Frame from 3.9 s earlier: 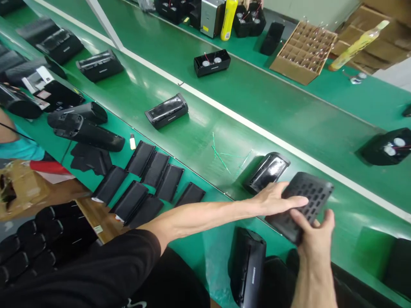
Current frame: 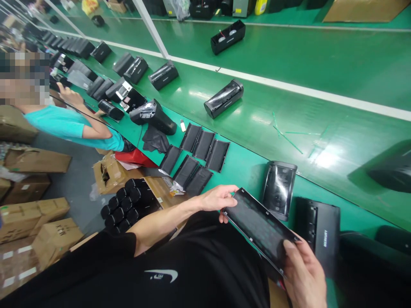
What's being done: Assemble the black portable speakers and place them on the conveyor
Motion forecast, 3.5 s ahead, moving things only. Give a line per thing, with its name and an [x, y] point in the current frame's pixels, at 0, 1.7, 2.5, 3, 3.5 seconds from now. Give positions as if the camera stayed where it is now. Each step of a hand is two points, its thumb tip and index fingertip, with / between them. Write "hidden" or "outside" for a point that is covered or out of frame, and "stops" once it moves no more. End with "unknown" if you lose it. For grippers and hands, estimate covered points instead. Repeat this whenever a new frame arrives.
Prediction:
black grille panel: [262, 229] [266, 227] [262, 224] [264, 219] [262, 218]
left hand: [242, 207]/[238, 201] [243, 217]/[245, 198] [245, 222]/[238, 190] [242, 205]/[243, 193] [235, 201]/[243, 194]
right hand: [284, 238]/[283, 232] [278, 245]/[295, 226] [274, 238]/[279, 227] [277, 234]/[289, 245] [277, 233]/[288, 246]

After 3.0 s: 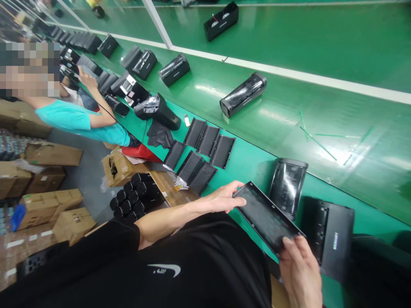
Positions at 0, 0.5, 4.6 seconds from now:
black portable speaker body: [287, 188] [287, 188] [310, 219]
left hand: [246, 203]/[247, 191] [239, 198]/[247, 191] [247, 196]/[265, 198]
right hand: [282, 234]/[294, 245] [282, 233]/[293, 246] [263, 231]/[304, 208]

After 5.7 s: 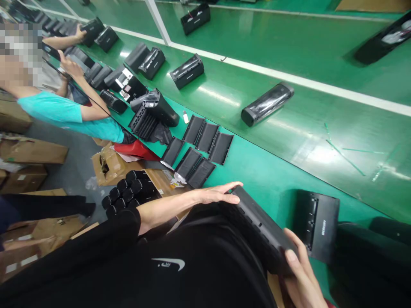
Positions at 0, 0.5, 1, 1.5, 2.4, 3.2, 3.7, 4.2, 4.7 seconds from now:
black portable speaker body: [260, 228] [258, 211] [298, 181] [362, 133] stops
black grille panel: [221, 147] [221, 147] [221, 147] [221, 147] [255, 200] [263, 207] [264, 205] stops
left hand: [240, 202]/[245, 186] [245, 184]/[245, 175] [252, 155]/[249, 158] [222, 167]/[222, 171] [236, 178]/[240, 172] [240, 189]/[247, 180] stops
right hand: [284, 246]/[283, 229] [278, 230]/[273, 220] unknown

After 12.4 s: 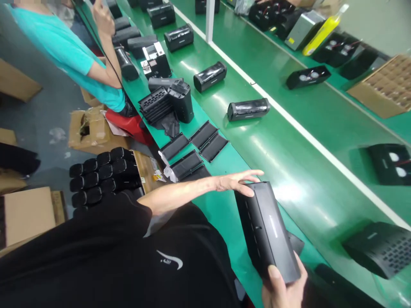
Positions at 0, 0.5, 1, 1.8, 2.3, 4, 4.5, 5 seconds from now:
black portable speaker body: [268, 233] [290, 256] [332, 274] [269, 262] [265, 254] [265, 236] [355, 166] [324, 154]
left hand: [255, 197]/[263, 176] [246, 207]/[256, 189] [241, 199]/[250, 209] [228, 223]/[239, 202] [228, 226]/[236, 204] [239, 205]/[236, 191] [246, 174]/[241, 172] [208, 151]/[208, 150]

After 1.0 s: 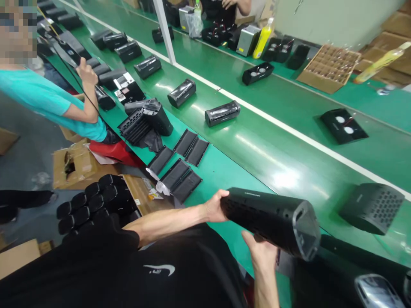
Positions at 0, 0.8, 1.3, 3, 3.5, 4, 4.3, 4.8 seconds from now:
black portable speaker body: [270, 220] [246, 237] [246, 233] [246, 218] [292, 137] [270, 134] stops
black grille panel: [196, 152] [196, 152] [196, 152] [196, 152] [196, 152] [196, 152] [198, 153] [215, 170]
left hand: [227, 194]/[240, 201] [220, 220]/[229, 197] [221, 223]/[227, 200] [229, 201]/[227, 189] [229, 170]/[226, 169] [192, 158]/[192, 157] [188, 154]/[188, 154] [208, 159]/[227, 171]
right hand: [249, 230]/[276, 213] [247, 270]/[266, 251] [248, 264]/[259, 249] [252, 243]/[246, 236] [291, 168]/[284, 170] unknown

